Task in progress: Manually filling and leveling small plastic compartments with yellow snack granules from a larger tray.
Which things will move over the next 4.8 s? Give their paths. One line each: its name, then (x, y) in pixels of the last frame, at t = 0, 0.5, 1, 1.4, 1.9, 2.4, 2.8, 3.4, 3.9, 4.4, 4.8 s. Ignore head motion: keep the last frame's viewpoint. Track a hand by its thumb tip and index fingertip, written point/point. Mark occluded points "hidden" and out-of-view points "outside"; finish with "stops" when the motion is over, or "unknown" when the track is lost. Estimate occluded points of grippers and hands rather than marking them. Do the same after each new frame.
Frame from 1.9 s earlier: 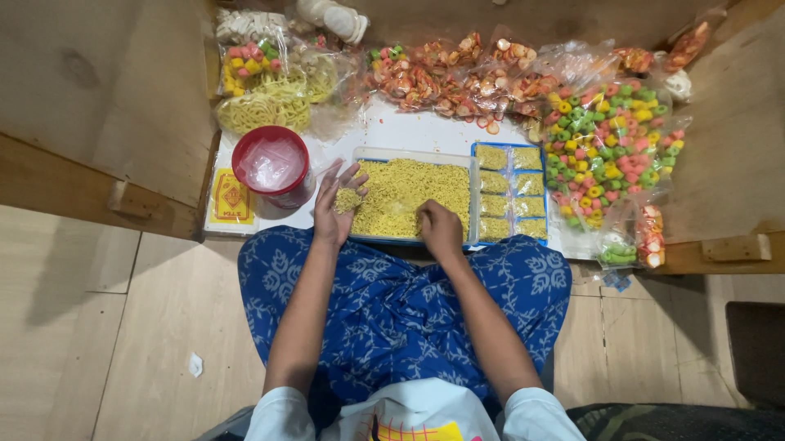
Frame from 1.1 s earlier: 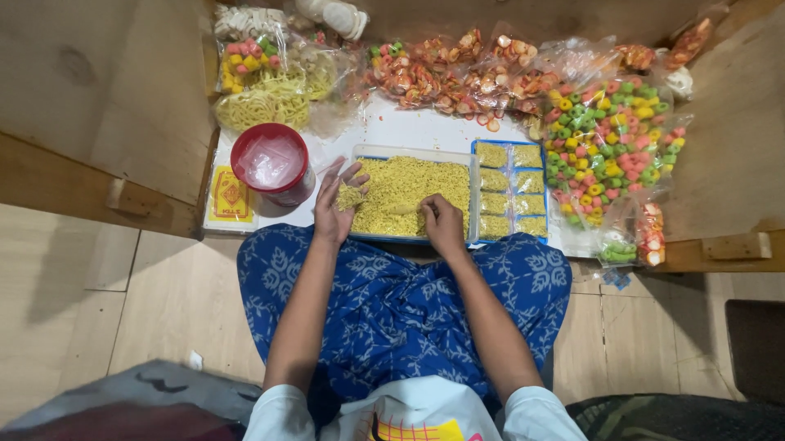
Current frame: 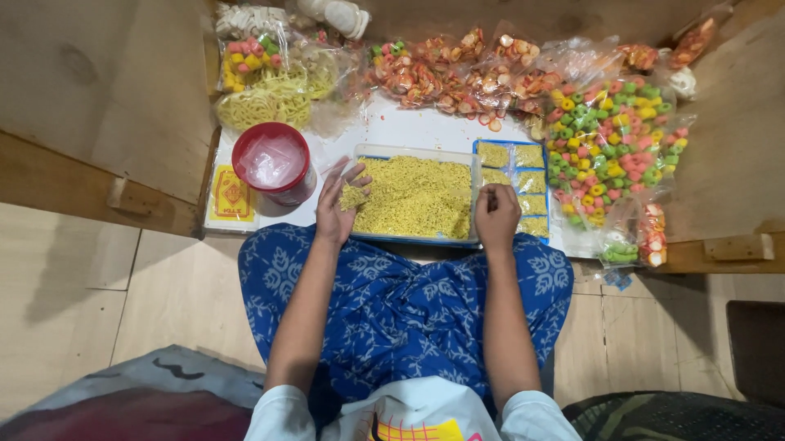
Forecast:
small clear bag of yellow granules: (352, 195) (353, 194) (356, 196) (362, 196) (373, 193) (393, 205) (402, 212) (405, 212) (396, 206) (367, 194) (361, 191)
small clear plastic spoon: (472, 194) (453, 223) (422, 229) (416, 226) (418, 211) (431, 206) (421, 208) (417, 209) (420, 198) (448, 201) (432, 218)
left hand: (339, 181)/(345, 159) (339, 180)/(345, 159) (337, 178)/(349, 159) (346, 180)/(358, 161) (385, 194)/(373, 167) (407, 214)/(400, 184) (412, 220)/(409, 190) (412, 222)/(411, 191) (410, 217)/(403, 185) (336, 171)/(361, 159) (368, 196)/(358, 165)
right hand: (487, 193)/(482, 192) (464, 215)/(461, 211) (435, 234)/(431, 225) (429, 231)/(426, 226) (439, 212)/(439, 206) (456, 204)/(456, 197) (436, 212)/(434, 206) (426, 209)/(421, 209) (449, 201)/(446, 197) (469, 202)/(466, 198) (445, 212)/(440, 209)

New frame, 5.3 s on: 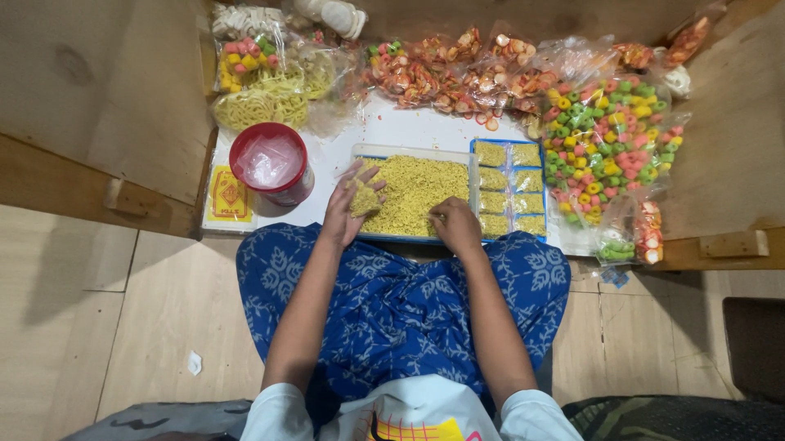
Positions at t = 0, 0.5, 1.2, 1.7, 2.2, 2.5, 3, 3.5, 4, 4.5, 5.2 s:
small clear bag of yellow granules: (364, 197) (360, 194) (389, 205) (397, 211) (395, 208) (391, 203) (415, 206) (408, 205) (405, 206) (408, 205) (516, 166)
small clear plastic spoon: (420, 220) (419, 214) (425, 202) (419, 205) (415, 203) (420, 195) hidden hidden hidden hidden (423, 201)
left hand: (357, 184)/(357, 162) (337, 173)/(356, 158) (405, 216)/(397, 180) (409, 220)/(403, 187) (409, 217)/(401, 183) (402, 212)/(397, 181) (393, 195)/(411, 186) (411, 216)/(403, 194) (406, 214)/(399, 201) (407, 212)/(401, 193) (351, 185)/(356, 179)
right hand: (435, 222)/(433, 215) (437, 216)/(434, 212) (446, 201)/(443, 196) (435, 207)/(431, 202) (437, 204)/(432, 203) (441, 208)/(441, 195) (412, 223)/(421, 199) (406, 224)/(415, 200) (407, 221)/(412, 217) (407, 222)/(421, 222) (515, 177)/(526, 172)

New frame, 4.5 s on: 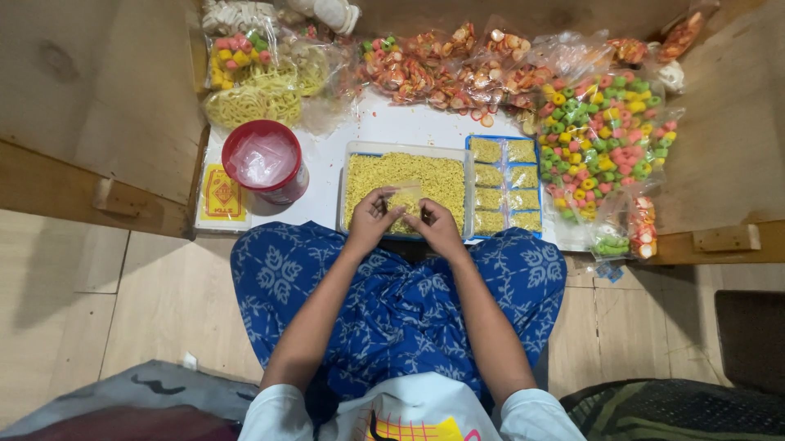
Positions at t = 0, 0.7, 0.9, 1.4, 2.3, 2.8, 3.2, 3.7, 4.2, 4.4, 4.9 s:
small clear bag of yellow granules: (404, 202) (512, 161) (540, 175) (556, 201) (527, 226) (525, 223) (519, 223) (524, 221) (521, 210) (521, 206) (525, 201)
left hand: (403, 210)/(396, 191) (346, 183)/(350, 177) (348, 183)/(353, 177) (345, 183)/(351, 178) (348, 185)/(353, 180) (352, 186)/(354, 179) (352, 185)/(354, 179) (356, 184)/(358, 181) (356, 185)/(355, 180) (352, 193)/(338, 174) (346, 191)/(347, 186)
right hand: (403, 220)/(417, 220) (510, 173)/(522, 168) (539, 185)/(553, 182) (555, 219)/(564, 212) (540, 226)/(548, 216) (538, 217)/(546, 212) (516, 229)/(535, 220) (528, 236)/(540, 231) (523, 223)/(533, 223) (524, 224)/(526, 226) (508, 220)/(504, 227)

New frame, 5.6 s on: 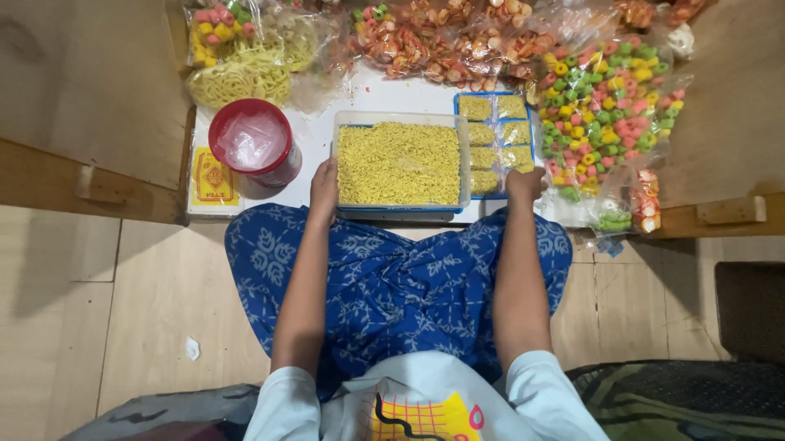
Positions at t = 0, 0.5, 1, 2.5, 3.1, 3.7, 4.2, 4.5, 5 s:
left hand: (332, 157)/(334, 156) (334, 159)/(335, 158) (336, 161)/(336, 158) (335, 160)/(335, 158) (337, 161)/(337, 159) (296, 134)/(295, 141) (247, 134)/(250, 135) (247, 137)/(249, 126) (328, 145)/(323, 138)
right hand: (515, 172)/(534, 169) (500, 181)/(508, 186) (495, 179)/(510, 187) (528, 177)/(531, 190) (520, 174)/(525, 184) (520, 163)/(521, 163) (514, 164)/(517, 161) (513, 166)/(516, 161) (470, 160)/(471, 155)

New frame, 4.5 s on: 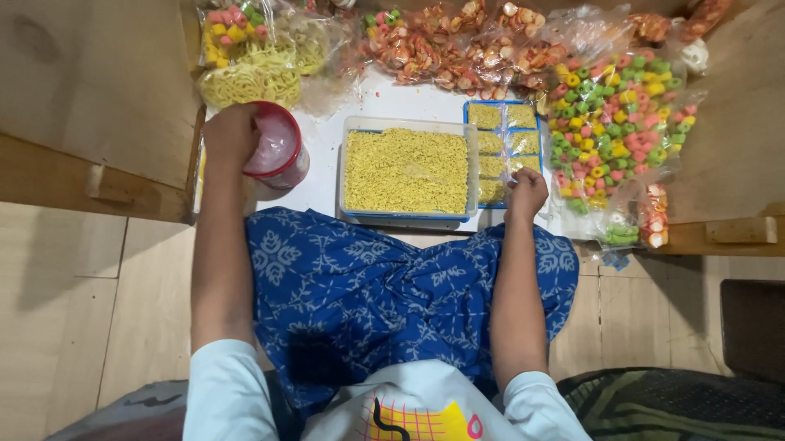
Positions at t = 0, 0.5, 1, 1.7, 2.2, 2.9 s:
empty small clear zip bag: hidden (355, 161) (396, 181) (400, 186) (396, 180) (403, 192)
left hand: (254, 133)/(257, 122) (336, 147)/(331, 139) (387, 184)/(381, 164) (389, 199)/(388, 166) (383, 189)/(380, 155) (388, 198)/(394, 166)
right hand: (521, 174)/(524, 169) (478, 167)/(479, 162) (410, 196)/(408, 198) (410, 202)/(410, 200) (407, 206)/(407, 205) (415, 192)/(422, 173)

